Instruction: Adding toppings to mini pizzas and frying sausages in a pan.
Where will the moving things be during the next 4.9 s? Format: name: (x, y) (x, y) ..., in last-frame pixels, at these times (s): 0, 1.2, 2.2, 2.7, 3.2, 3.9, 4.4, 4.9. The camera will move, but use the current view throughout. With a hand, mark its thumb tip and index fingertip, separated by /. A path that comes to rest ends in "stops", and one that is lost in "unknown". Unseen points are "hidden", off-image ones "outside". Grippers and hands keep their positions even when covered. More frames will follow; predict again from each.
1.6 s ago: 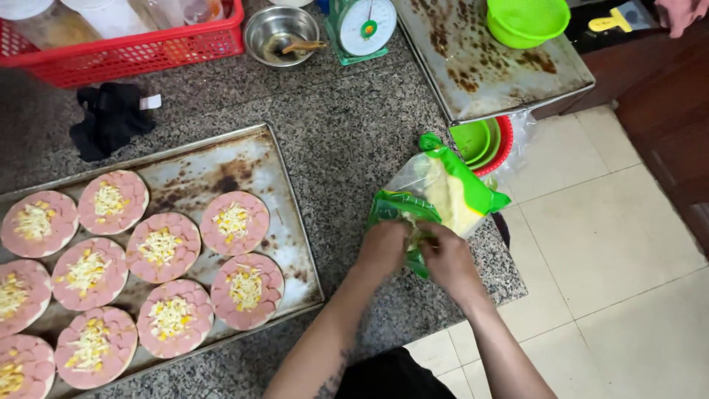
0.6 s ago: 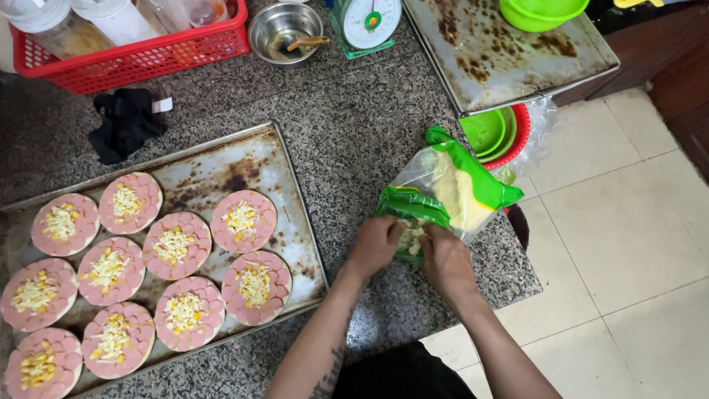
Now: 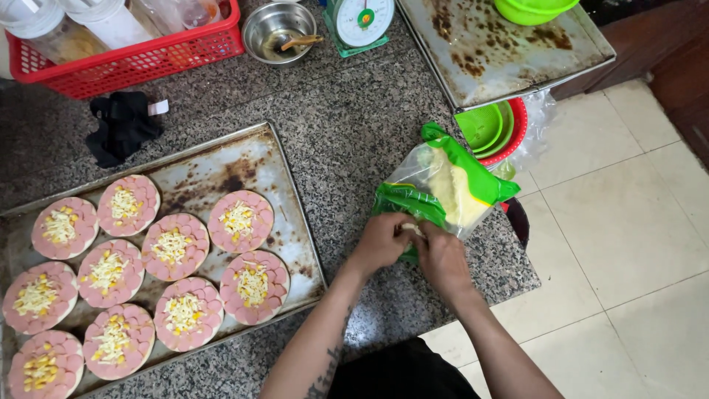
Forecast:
handful of shredded cheese: (411, 229) (404, 234) (125, 325) (5, 361) (12, 362) (15, 362) (11, 365) (4, 374)
left hand: (410, 231)/(415, 222) (389, 226)/(395, 222) (115, 334)/(120, 319) outside outside outside outside outside
right hand: (412, 238)/(417, 232) (415, 229)/(408, 222) (136, 297)/(147, 295) (28, 344)/(40, 336) (27, 348)/(43, 338) (22, 355)/(37, 340) (46, 351)/(47, 342) (22, 351)/(23, 343)

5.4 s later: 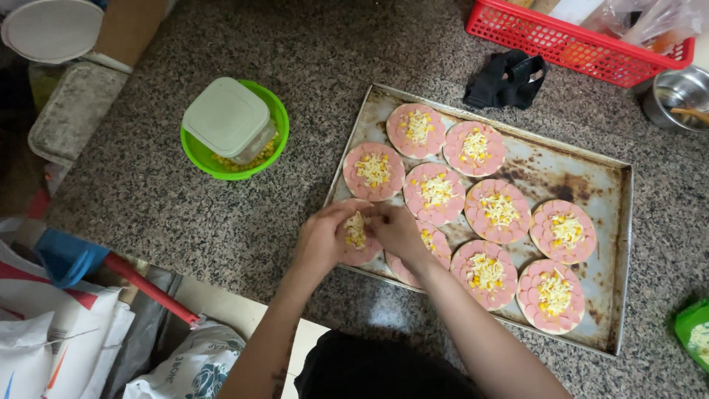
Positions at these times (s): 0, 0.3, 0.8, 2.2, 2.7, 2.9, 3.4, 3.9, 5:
left hand: (349, 221)/(359, 213) (344, 232)/(359, 217) (348, 244)/(351, 233) (338, 244)/(345, 239) (352, 245)/(365, 228) (345, 246)/(349, 231) (331, 246)/(337, 228) (349, 251)/(350, 233) (358, 246)/(362, 233)
right hand: (374, 223)/(363, 215) (367, 235)/(361, 226) (370, 233)/(364, 223) (369, 226)/(361, 218) (381, 224)/(374, 207) (368, 230)/(361, 218) (360, 225)/(356, 213) (392, 203)/(384, 196) (405, 204)/(395, 194)

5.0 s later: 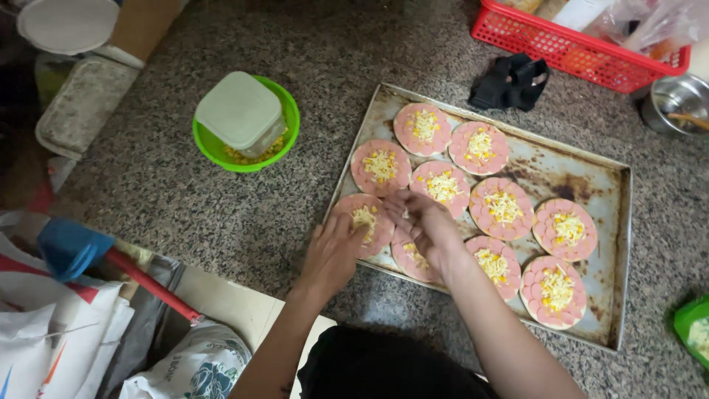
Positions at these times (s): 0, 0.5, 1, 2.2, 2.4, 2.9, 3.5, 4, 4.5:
green mozzarella cheese bag: (693, 332) (693, 332) (693, 332) (693, 332) (693, 332) outside outside outside outside
handful of shredded cheese: (363, 222) (425, 239) (505, 261) stops
left hand: (361, 243)/(365, 230) (402, 231)/(402, 236) outside outside outside outside outside outside outside
right hand: (408, 201)/(399, 192) (506, 248)/(488, 245) outside outside outside outside outside outside outside

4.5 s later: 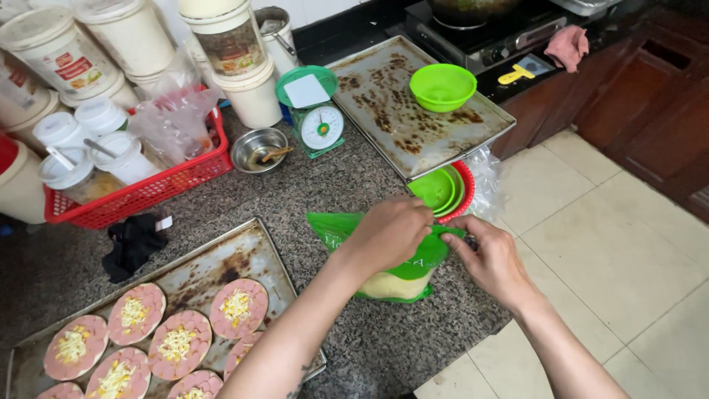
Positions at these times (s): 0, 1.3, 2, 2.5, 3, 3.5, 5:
green mozzarella cheese bag: (390, 260) (387, 259) (383, 260) (380, 260) (373, 258) (372, 241) (356, 216)
left hand: (424, 223)/(422, 230) (393, 226)/(395, 227) (373, 222)/(370, 228) (339, 224)/(343, 228) (319, 225)/(324, 233) (302, 205)/(301, 220) outside/(524, 330)
right hand: (447, 239)/(448, 230) (432, 228)/(430, 229) (400, 224)/(401, 233) (391, 224)/(387, 230) (382, 224)/(384, 227) (417, 206)/(414, 206) (496, 270)/(450, 252)

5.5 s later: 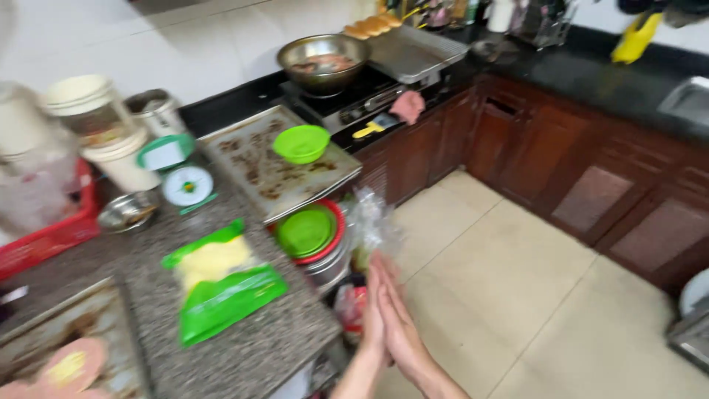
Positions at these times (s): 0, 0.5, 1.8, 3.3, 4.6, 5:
wooden chopstick: hidden (436, 42) (436, 42) (334, 20) (312, 40) (304, 50)
wooden chopstick: hidden (438, 42) (438, 42) (369, 5) (345, 20) (331, 29)
left hand: (378, 279)/(378, 258) (608, 187)/(600, 163) (449, 63)/(448, 48) (335, 11)/(333, 15) (317, 34)/(315, 35) (307, 43)/(305, 46)
right hand: (380, 291)/(376, 262) (596, 165)/(549, 169) (476, 32)/(468, 36) (374, 0)/(370, 1) (350, 17)/(345, 18) (335, 27)/(331, 33)

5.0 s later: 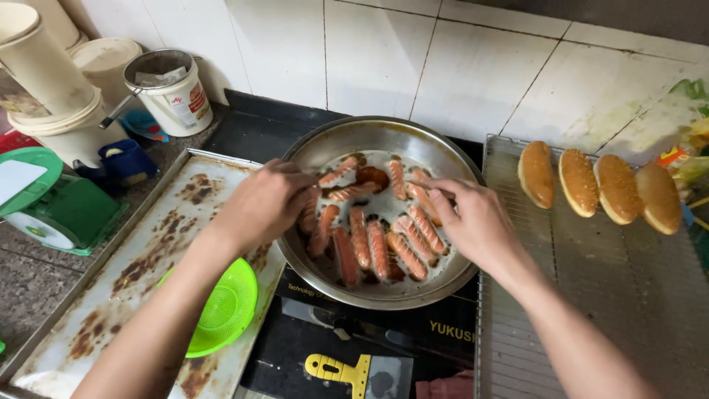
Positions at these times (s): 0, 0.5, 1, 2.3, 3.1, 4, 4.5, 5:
wooden chopstick: (321, 190) (304, 207) (332, 237) (313, 230) (287, 216) (350, 272) outside outside
wooden chopstick: (430, 186) (466, 194) (466, 229) (470, 221) (453, 205) (482, 260) (594, 372) (568, 392)
left hand: (312, 196)/(314, 192) (294, 214)/(295, 211) (320, 246)/(322, 241) (304, 239)/(305, 236) (279, 228)/(287, 210) (352, 303)/(355, 279) outside outside
right hand: (430, 196)/(423, 193) (473, 203)/(469, 200) (489, 231)/(475, 226) (493, 232)/(481, 220) (467, 216)/(456, 197) (507, 287)/(494, 271) outside outside

